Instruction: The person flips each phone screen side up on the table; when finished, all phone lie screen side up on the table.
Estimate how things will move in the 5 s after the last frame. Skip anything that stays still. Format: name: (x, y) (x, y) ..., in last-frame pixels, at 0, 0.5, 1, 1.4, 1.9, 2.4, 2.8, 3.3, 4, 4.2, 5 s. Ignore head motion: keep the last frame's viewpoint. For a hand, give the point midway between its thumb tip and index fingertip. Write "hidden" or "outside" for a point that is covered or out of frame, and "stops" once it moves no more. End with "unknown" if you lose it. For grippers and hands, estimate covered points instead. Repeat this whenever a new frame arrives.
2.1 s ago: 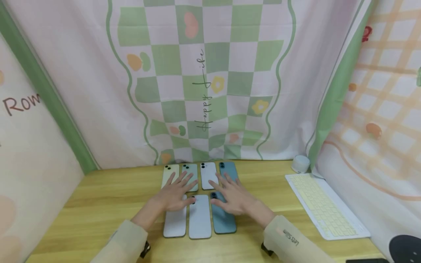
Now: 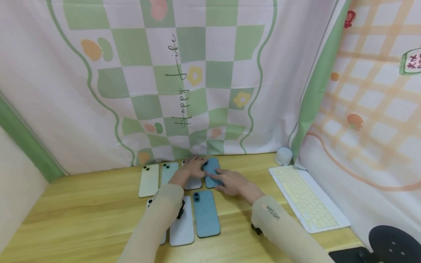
left hand: (217, 165) (217, 165) (215, 161) (215, 158) (215, 160) (214, 160) (214, 158) (218, 154) (224, 156) (224, 156) (226, 170)
right hand: (220, 181) (222, 180) (223, 180) (223, 179) (223, 179) (224, 178) (228, 168) (228, 169) (227, 171) (229, 171) (237, 177)

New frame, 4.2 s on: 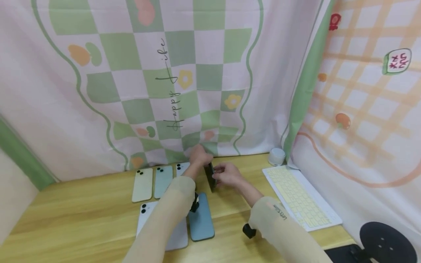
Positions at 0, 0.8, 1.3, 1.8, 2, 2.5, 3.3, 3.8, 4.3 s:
left hand: (217, 158) (220, 171) (219, 173) (219, 173) (219, 173) (200, 167) (190, 169) (189, 169) (190, 163)
right hand: (222, 173) (231, 178) (229, 174) (229, 175) (228, 174) (209, 170) (194, 185) stops

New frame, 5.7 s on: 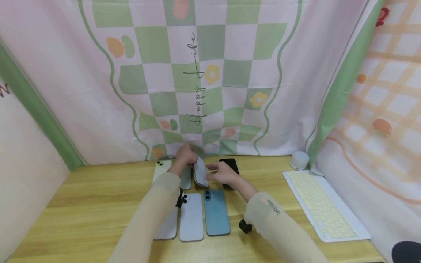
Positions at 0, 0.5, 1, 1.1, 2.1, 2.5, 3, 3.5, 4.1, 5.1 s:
left hand: (202, 156) (209, 155) (215, 155) (217, 154) (214, 170) (214, 170) (214, 170) (200, 165) (193, 167) (189, 161)
right hand: (214, 171) (215, 172) (217, 170) (219, 170) (222, 171) (221, 170) (221, 170) (203, 170) (191, 182) (193, 182)

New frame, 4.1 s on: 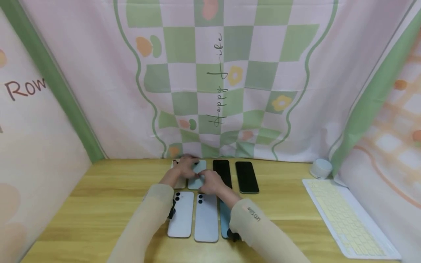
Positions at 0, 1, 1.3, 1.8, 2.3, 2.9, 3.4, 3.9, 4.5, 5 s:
left hand: (209, 167) (205, 161) (205, 161) (205, 161) (206, 161) (206, 163) (203, 158) (204, 161) (202, 161) (200, 158)
right hand: (207, 182) (209, 183) (208, 183) (208, 183) (210, 186) (210, 187) (208, 182) (208, 182) (209, 175) (213, 170)

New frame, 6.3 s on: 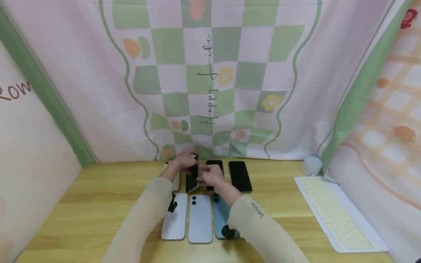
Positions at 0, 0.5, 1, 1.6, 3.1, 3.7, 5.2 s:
left hand: (207, 159) (203, 171) (203, 174) (203, 174) unknown
right hand: (207, 173) (209, 173) (207, 175) (206, 174) (179, 184) (179, 187) (179, 177)

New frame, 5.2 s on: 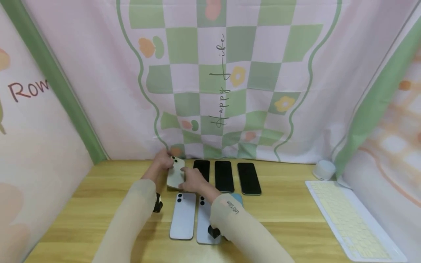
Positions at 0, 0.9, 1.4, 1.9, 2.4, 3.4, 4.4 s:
left hand: (180, 160) (184, 157) (190, 157) (188, 156) (185, 171) (185, 173) (235, 203)
right hand: (189, 177) (189, 173) (187, 172) (190, 172) (191, 174) (189, 176) (243, 215)

